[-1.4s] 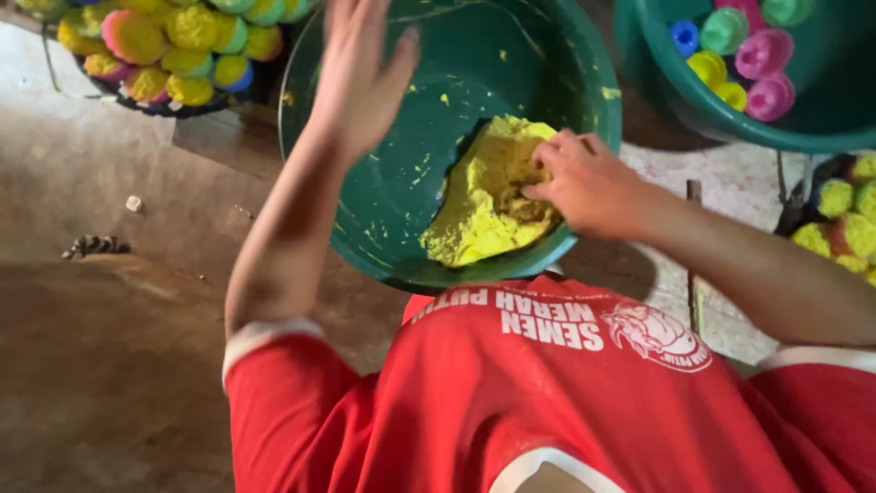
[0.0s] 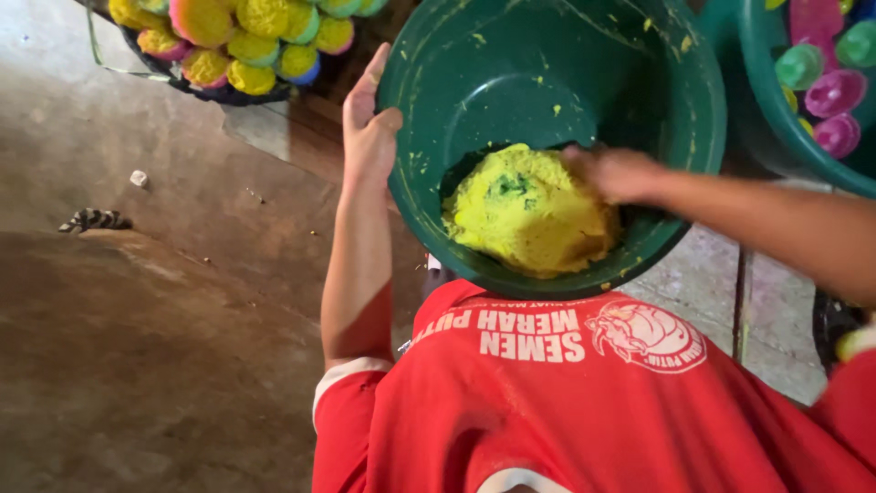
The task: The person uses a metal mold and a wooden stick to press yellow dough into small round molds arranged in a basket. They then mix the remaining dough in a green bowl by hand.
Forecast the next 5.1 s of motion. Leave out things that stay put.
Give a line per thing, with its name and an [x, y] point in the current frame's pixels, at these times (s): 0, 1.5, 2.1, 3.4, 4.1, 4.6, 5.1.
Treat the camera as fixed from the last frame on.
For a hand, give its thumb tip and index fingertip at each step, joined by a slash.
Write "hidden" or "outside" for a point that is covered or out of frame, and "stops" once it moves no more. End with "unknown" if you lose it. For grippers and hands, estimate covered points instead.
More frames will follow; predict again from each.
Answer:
green plastic mixing bowl: [552, 131] [581, 138] [575, 147] [579, 138] [578, 127] [575, 127] [586, 140]
yellow-green dough lump: [531, 210] [525, 239] [525, 231] [523, 227] [521, 198] [514, 212] [523, 203]
left hand: [403, 120]/[392, 42] [436, 188]/[395, 115] [424, 170]/[384, 96] [412, 160]/[437, 97] [430, 143]/[449, 95] [428, 157]/[450, 105] [435, 141]/[446, 79]
right hand: [562, 137]/[593, 141] [547, 284]/[548, 235] [516, 227]/[499, 183] [474, 197]/[467, 190] [483, 144]/[460, 123] [503, 216]/[487, 203] [593, 81]/[566, 97]

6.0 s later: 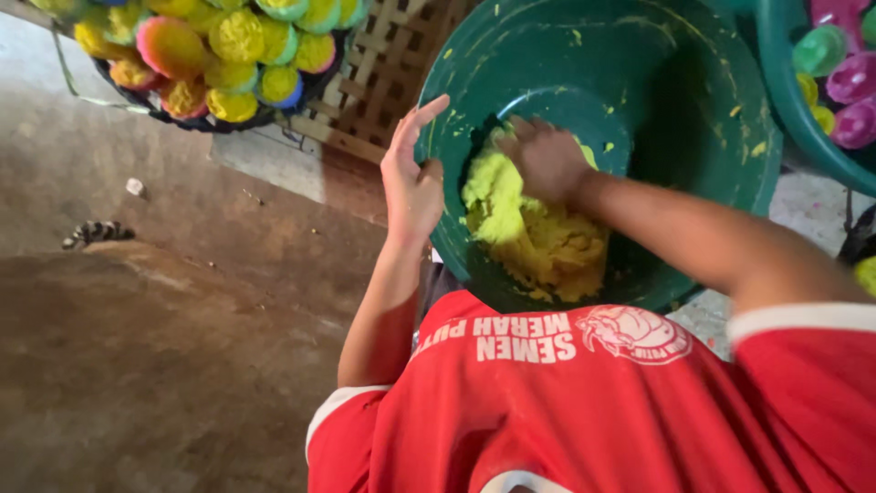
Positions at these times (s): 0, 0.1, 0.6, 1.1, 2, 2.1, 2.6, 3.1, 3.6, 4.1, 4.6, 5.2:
green plastic mixing bowl: [598, 142] [593, 146] [595, 141] [587, 129] [607, 127] [606, 125] [616, 135] [608, 145] [604, 138] [622, 131] [620, 128] [621, 105]
yellow-green dough lump: [531, 216] [528, 208] [529, 204] [523, 186] [553, 199] [536, 194] [559, 204] [545, 197] [536, 197] [581, 213] [557, 181] [564, 181]
left hand: [430, 172]/[444, 106] [431, 164]/[441, 98] [425, 163]/[437, 98] [419, 137]/[416, 64] [441, 141]/[431, 58] [442, 139]/[432, 59] [443, 130]/[437, 51] [445, 129]/[439, 57] [433, 127]/[428, 56] [449, 129]/[453, 47] [448, 114]/[447, 33] [453, 108]/[452, 21]
right hand: [528, 186]/[498, 138] [503, 155]/[478, 113] [530, 253]/[528, 239] [620, 131]/[597, 115] [549, 240]/[550, 161] [515, 188]/[498, 131] [595, 253]/[574, 232] [563, 230]/[514, 210] [494, 127]/[484, 135] [629, 249]/[600, 207] [539, 180]/[515, 163] [624, 208]/[623, 228]

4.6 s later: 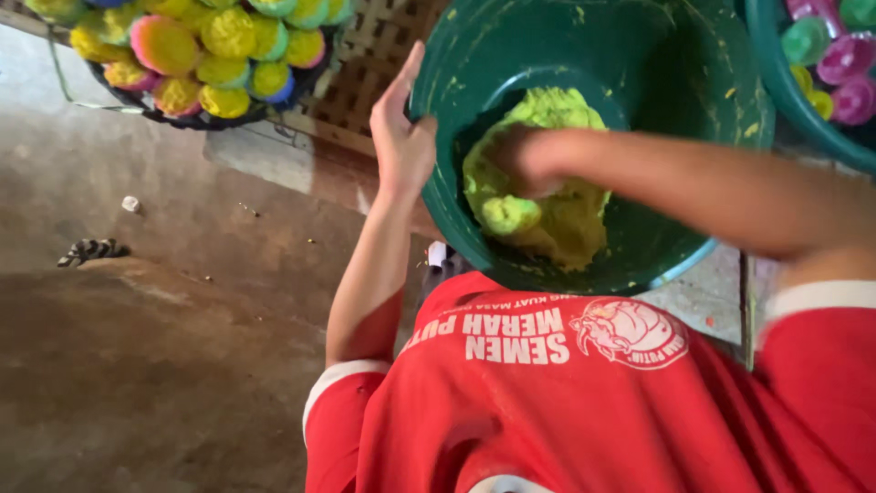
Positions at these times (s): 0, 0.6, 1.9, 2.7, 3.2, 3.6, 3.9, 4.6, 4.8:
green plastic mixing bowl: [591, 123] [588, 100] [591, 118] [600, 119] [604, 137] [597, 122] [597, 128] [594, 114] [594, 126]
yellow-green dough lump: [541, 181] [552, 181] [531, 159] [529, 201] [529, 184] [520, 176] [513, 184] [528, 175] [530, 189]
left hand: [424, 123]/[415, 46] [428, 117]/[418, 34] [426, 135]/[416, 58] [436, 139]/[426, 58] [432, 146]/[424, 70] [431, 138]/[421, 64] [431, 138]/[423, 63] [434, 129]/[421, 55] [437, 128]/[426, 52]
right hand: [522, 181]/[499, 167] [612, 203]/[614, 223] [560, 254]/[546, 226] [554, 245]/[548, 235] [560, 269]/[529, 221] [584, 99]/[566, 105] [481, 150]/[464, 138] [500, 165]/[492, 149] [548, 211]/[528, 200]

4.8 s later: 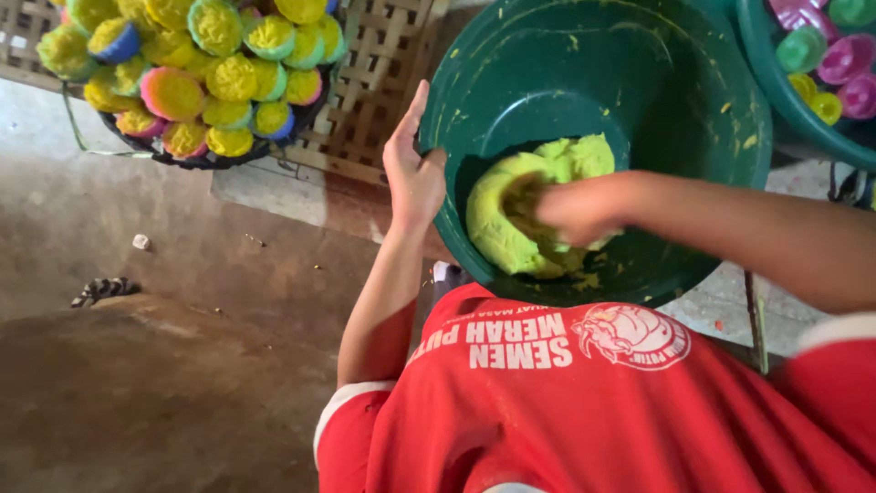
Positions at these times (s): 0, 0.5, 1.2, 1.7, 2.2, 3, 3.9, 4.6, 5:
green plastic mixing bowl: [594, 145] [601, 131] [598, 134] [607, 147] [602, 148] [605, 135] [607, 146] [600, 140] [607, 132]
yellow-green dough lump: [534, 205] [544, 197] [547, 220] [529, 202] [529, 200] [529, 184] [537, 190] [522, 197] [572, 206]
left hand: [439, 153]/[426, 81] [445, 148]/[434, 77] [444, 143]/[434, 74] [444, 142]/[436, 70] [445, 116]/[433, 72] [450, 119]/[437, 68] [449, 122]/[441, 66] [440, 112]/[433, 60] [446, 115]/[436, 58]
right hand: [553, 227]/[532, 215] [611, 139]/[613, 151] [573, 266]/[566, 246] [556, 229]/[553, 223] [529, 112]/[515, 121] [526, 158]/[501, 131] [534, 236]/[519, 211] [487, 170]/[477, 155] [593, 238]/[609, 178]

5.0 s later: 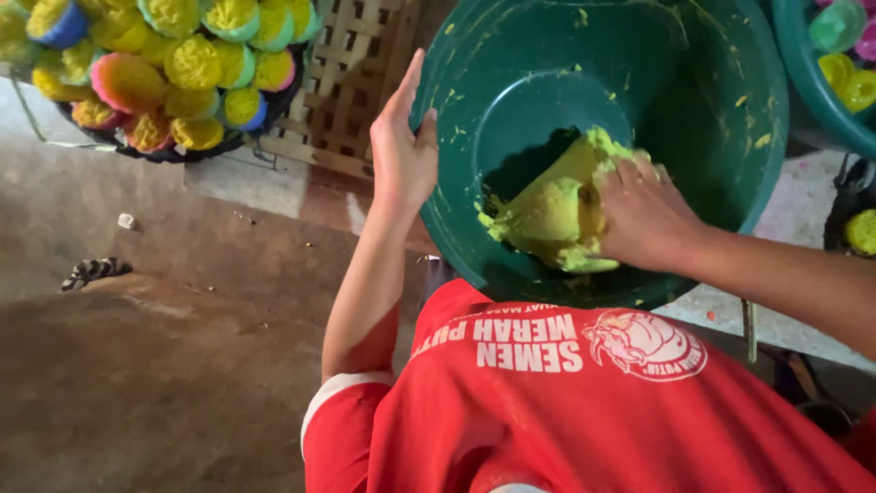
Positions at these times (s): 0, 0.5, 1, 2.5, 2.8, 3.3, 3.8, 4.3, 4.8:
green plastic mixing bowl: [600, 131] [597, 133] [593, 133] [597, 126] [597, 132] [600, 121] [592, 120] [601, 98] [599, 120]
yellow-green dough lump: [564, 205] [525, 183] [530, 172] [532, 169] [530, 182] [530, 176] [526, 204] [535, 172] [551, 194]
left hand: [429, 115]/[416, 53] [422, 107]/[409, 42] [425, 113]/[411, 51] [429, 111]/[417, 47] [426, 110]/[414, 41] [430, 107]/[416, 41] [422, 103]/[410, 41] [430, 107]/[418, 41] [429, 102]/[418, 34]
right hand: [585, 239]/[602, 176] [502, 171]/[496, 130] [511, 209]/[506, 197] [490, 185]/[485, 174] [614, 189]/[599, 158] [619, 98]/[603, 95] [493, 186]/[473, 170] [539, 209]/[510, 141] [586, 244]/[559, 231]

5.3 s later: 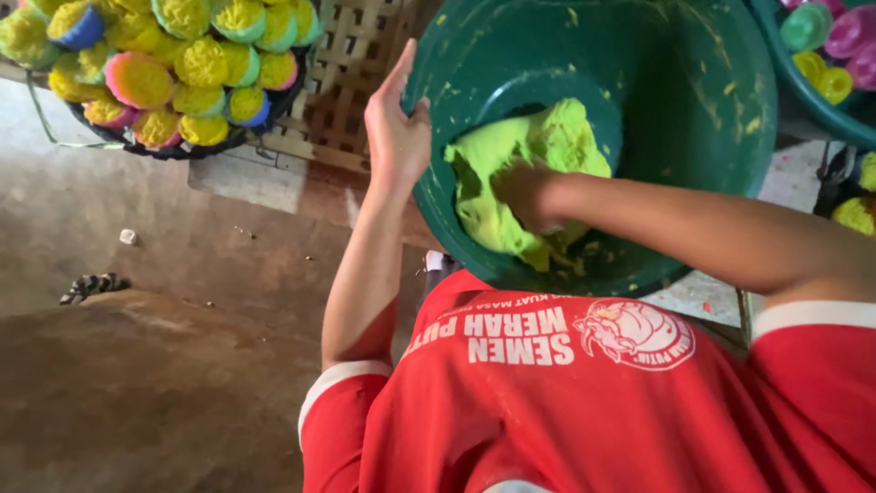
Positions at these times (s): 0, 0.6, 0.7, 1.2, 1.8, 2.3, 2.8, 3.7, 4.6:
green plastic mixing bowl: [589, 123] [583, 128] [588, 132] [589, 125] [586, 127] [586, 126] [593, 128] [587, 105] [593, 100]
yellow-green dough lump: [528, 181] [516, 190] [516, 206] [531, 190] [527, 185] [528, 214] [530, 182] [537, 190] [525, 155]
left hand: [421, 105]/[410, 40] [426, 107]/[416, 46] [425, 105]/[413, 47] [429, 113]/[414, 51] [425, 112]/[410, 51] [419, 106]/[411, 47] [433, 114]/[423, 53] [435, 110]/[422, 45] [428, 112]/[414, 45]
right hand: [533, 214]/[515, 204] [472, 136]/[462, 144] [467, 187]/[459, 184] [536, 224]/[533, 213] [638, 100]/[614, 90] [498, 217]/[507, 207] [518, 205]/[512, 195] [592, 175]/[579, 203] [527, 199]/[510, 192]

